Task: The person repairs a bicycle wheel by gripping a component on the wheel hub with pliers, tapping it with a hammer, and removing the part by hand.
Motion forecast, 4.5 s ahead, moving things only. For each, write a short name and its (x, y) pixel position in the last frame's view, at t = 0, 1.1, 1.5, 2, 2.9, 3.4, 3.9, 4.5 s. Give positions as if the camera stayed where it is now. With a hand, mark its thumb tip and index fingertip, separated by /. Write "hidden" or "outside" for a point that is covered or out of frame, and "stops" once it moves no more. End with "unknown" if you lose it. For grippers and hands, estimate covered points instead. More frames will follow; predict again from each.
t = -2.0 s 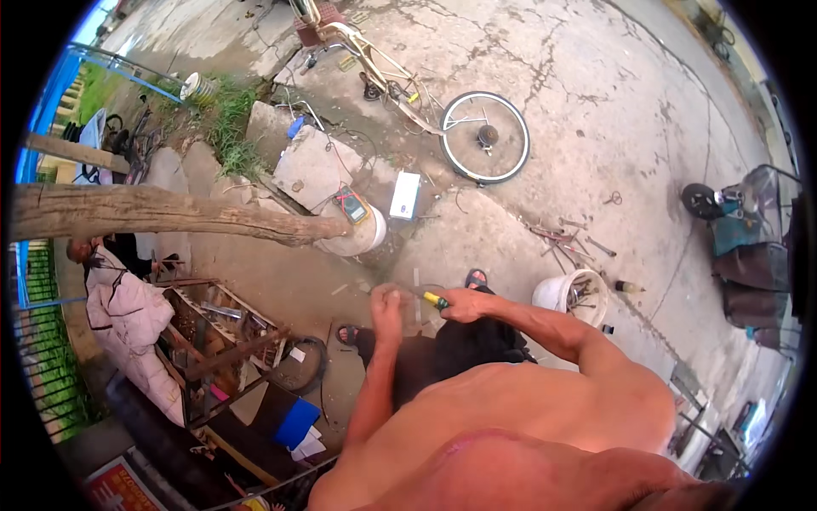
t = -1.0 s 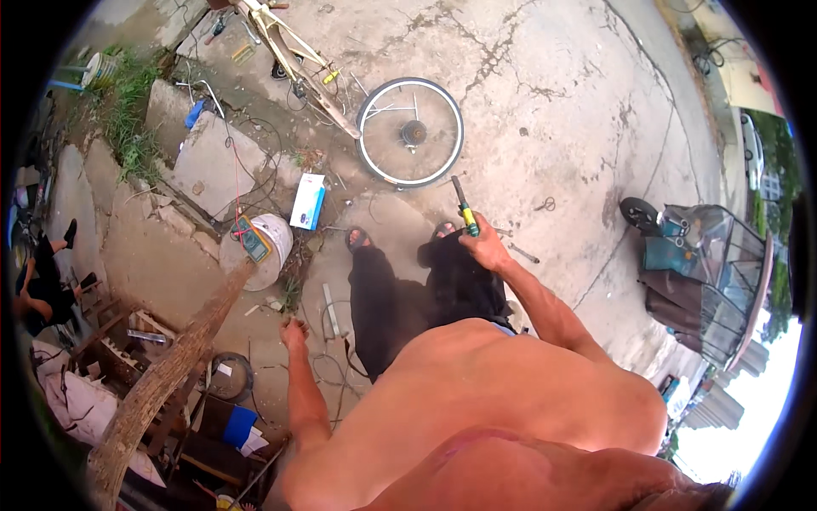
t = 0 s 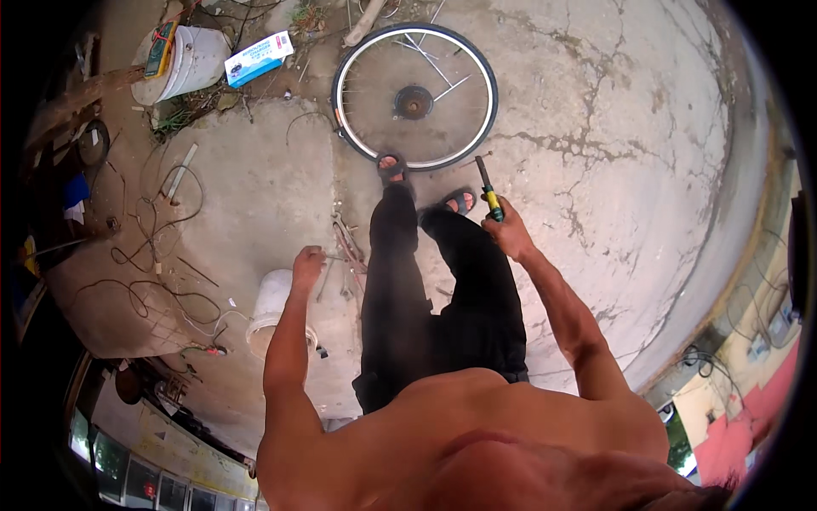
pliers with yellow-green handles: (490, 194) (455, 87) (455, 82) (468, 84) stops
thin rusty nail: (483, 157) (443, 67) (444, 61) hidden hidden (465, 60) stops
left hand: (321, 254)/(321, 249) (417, 117)/(400, 105) (415, 119)/(399, 108) (419, 115)/(404, 101) stops
right hand: (485, 222)/(487, 198) (448, 106)/(445, 91) (452, 100)/(452, 89) (460, 100)/(458, 86) stops

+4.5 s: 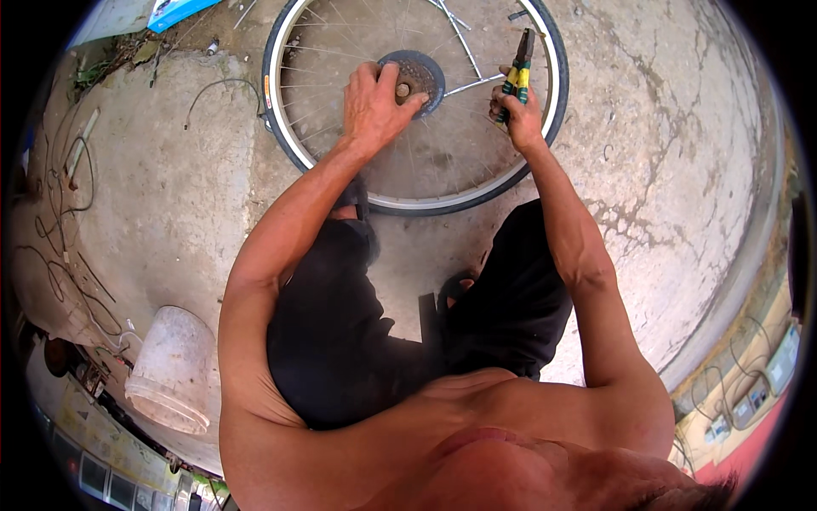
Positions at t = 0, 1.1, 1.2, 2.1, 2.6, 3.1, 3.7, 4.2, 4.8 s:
pliers with yellow-green handles: (520, 73) (521, 74) (521, 74) (528, 76) (523, 76) (526, 90) (521, 88) (516, 77) (482, 76)
rusty claw hammer: (78, 147) (78, 147) (78, 147) (78, 147) (78, 147) (78, 147) (84, 155) (186, 194) (278, 226)
thin rusty nail: (523, 31) (525, 32) (525, 32) (533, 32) (523, 35) (524, 43) (525, 53) (516, 37) (452, 39)
left hand: (422, 99)/(398, 71) (417, 106)/(391, 80) (417, 106)/(393, 80) (406, 107)/(387, 69) (182, 135)/(171, 138) (105, 115)/(88, 132) (107, 140)/(101, 152) (227, 259)/(220, 253) (310, 185)/(306, 178)
right hand: (500, 95)/(500, 72) (501, 96)/(501, 72) (501, 96)/(500, 72) (508, 94)/(508, 70) (509, 100)/(509, 75) (503, 114)/(510, 90) (496, 113)/(505, 88) (495, 105)/(499, 81) (492, 111)/(495, 76)

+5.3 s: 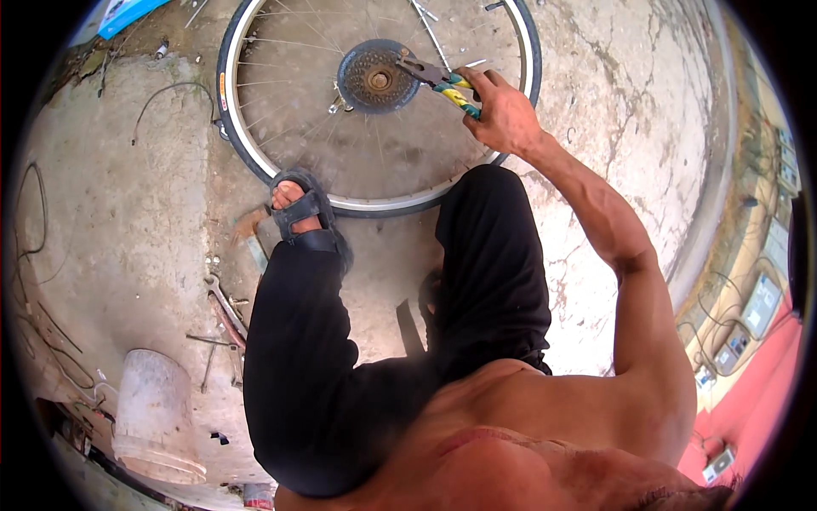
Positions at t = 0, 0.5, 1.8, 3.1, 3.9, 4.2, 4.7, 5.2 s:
pliers with yellow-green handles: (439, 83) (432, 87) (417, 77) (412, 56) (418, 57) (421, 49) (418, 49) (408, 48)
rusty claw hammer: (254, 241) (255, 241) (255, 242) (285, 123) (298, 121) (309, 108) (292, 106) (243, 137)
thin rusty nail: (401, 60) (389, 67) (374, 66) (364, 67) (369, 67) (373, 63) (369, 67) (364, 69)
left hand: (277, 197)/(272, 192) (270, 208)/(265, 205) (261, 234)/(258, 233) (295, 172)/(295, 177) (309, 166)/(310, 172) (315, 156)/(314, 161) (310, 153)/(306, 156) (289, 162)/(291, 156)
right hand: (467, 114)/(462, 71) (462, 119)/(453, 74) (455, 103)/(436, 60) (460, 57)/(437, 34) (464, 47)/(432, 29) (460, 44)/(433, 25) (451, 45)/(429, 25) (439, 41)/(427, 23)

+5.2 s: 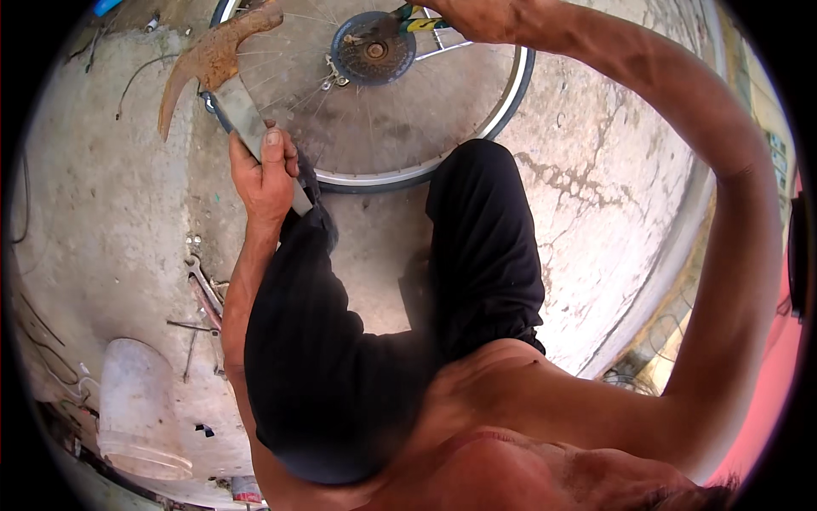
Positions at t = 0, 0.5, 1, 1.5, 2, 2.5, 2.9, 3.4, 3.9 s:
pliers with yellow-green handles: (405, 22) (399, 23) (434, 21) (528, 86) (519, 73) (520, 77) (513, 40) (526, 37) (531, 33)
rusty claw hammer: (234, 98) (257, 92) (222, 112) (203, 221) (266, 210) stops
thin rusty nail: (359, 40) (354, 41) (379, 15) (531, 53) (531, 46) (531, 52) hidden hidden hidden
left hand: (277, 128)/(279, 124) (300, 127)/(295, 129) (250, 136)/(256, 137) (224, 231)/(224, 234) (228, 167)/(224, 135) (351, 74)/(371, 23) (373, 86)/(353, 51) (344, 87)/(337, 52) (370, 75)/(353, 50)
right hand: (437, 16)/outside (435, 19)/(426, 3) (477, 41)/(458, 10) (509, 100)/(532, 84) (499, 79)/(525, 70) (503, 80)/(530, 73) (512, 38)/(529, 24) (521, 31)/(543, 20) (524, 30)/(546, 20)

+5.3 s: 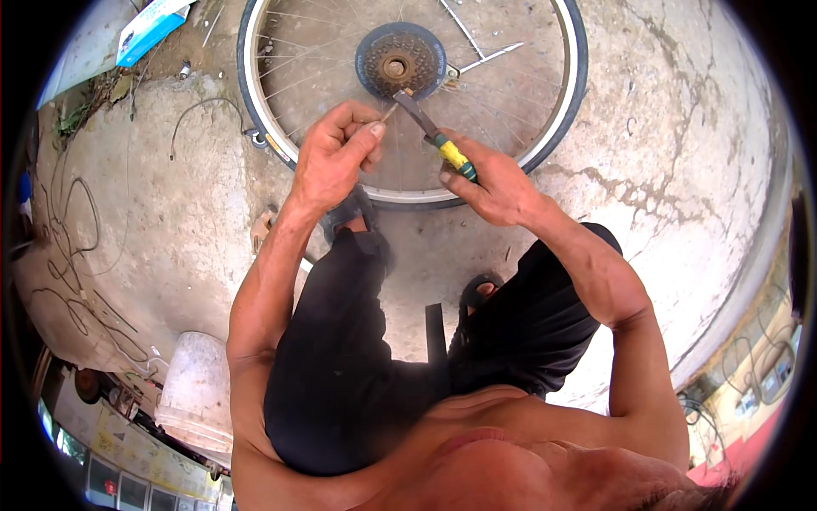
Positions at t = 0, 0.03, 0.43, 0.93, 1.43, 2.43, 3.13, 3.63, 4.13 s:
pliers with yellow-green handles: (439, 139) (440, 139) (458, 81) (449, 73) (441, 76) (436, 71) (432, 71) (428, 69) (424, 67)
rusty claw hammer: (267, 231) (267, 231) (267, 231) (267, 231) (267, 231) (270, 241) (471, 52) (442, 22) outside
thin rusty nail: (393, 109) (394, 109) (411, 50) (405, 49) (399, 50) (395, 50) (388, 50) (382, 48) (376, 47)
left hand: (377, 126)/(380, 128) (378, 126)/(380, 127) (375, 94)/(365, 65) (385, 101)/(370, 61) (384, 104)/(368, 65) (293, 253)/(287, 257) (306, 85)/(307, 36) (303, 56)/(302, 15) (297, 41)/outside
right hand: (448, 180)/(443, 133) (450, 179)/(443, 133) (464, 120)/(475, 77) (464, 108)/(475, 67) (462, 109)/(465, 64) (467, 103)/(458, 62) (468, 97)/(455, 58) stops

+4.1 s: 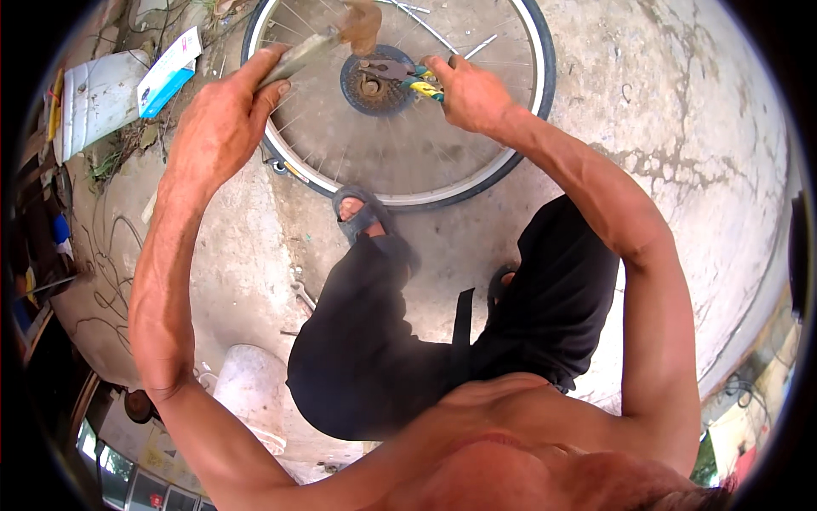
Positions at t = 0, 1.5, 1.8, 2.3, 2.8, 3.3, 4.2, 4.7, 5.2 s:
pliers with yellow-green handles: (408, 77) (412, 72) (412, 70) (414, 78) (413, 70) (416, 72) (414, 69) (421, 75) outside
rusty claw hammer: (315, 49) (331, 49) (286, 15) (332, 55) (270, 147) (316, 40) (293, 21) (268, 74) (310, 257)
thin rusty nail: (363, 68) hidden (368, 61) (369, 61) (370, 61) (374, 59) (371, 59) (376, 63) outside
left hand: (279, 83)/(279, 49) (298, 78)/(292, 45) (291, 49)/(284, 13) (297, 93)/(297, 63) (272, 183)/(264, 168) (293, 73)/(290, 44) (299, 48)/(298, 19) (268, 118)/(263, 105) (328, 262)/(328, 263)
right hand: (452, 94)/(430, 61) (454, 92)/(434, 62) (459, 91)/(440, 61) (456, 98)/(436, 65) (453, 97)/(437, 61) (459, 95)/(443, 62) (458, 95)/(440, 61) (456, 99)/(443, 65) (527, 23)/(552, 8)

